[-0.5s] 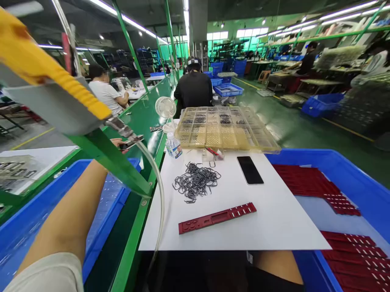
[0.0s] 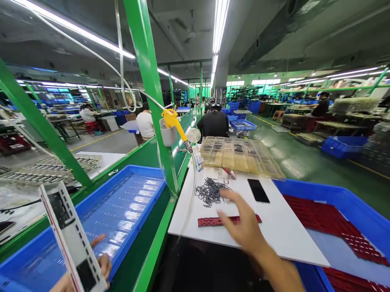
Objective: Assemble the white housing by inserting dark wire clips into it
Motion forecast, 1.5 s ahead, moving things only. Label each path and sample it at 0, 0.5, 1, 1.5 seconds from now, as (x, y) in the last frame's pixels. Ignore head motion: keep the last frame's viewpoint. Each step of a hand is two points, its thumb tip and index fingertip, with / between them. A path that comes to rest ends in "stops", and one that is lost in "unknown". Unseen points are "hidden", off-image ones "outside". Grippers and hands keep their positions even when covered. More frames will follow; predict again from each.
yellow air blow gun: (174, 123) (211, 67) outside outside
right hand: (218, 210)/(216, 192) (218, 100)/(207, 106) outside outside

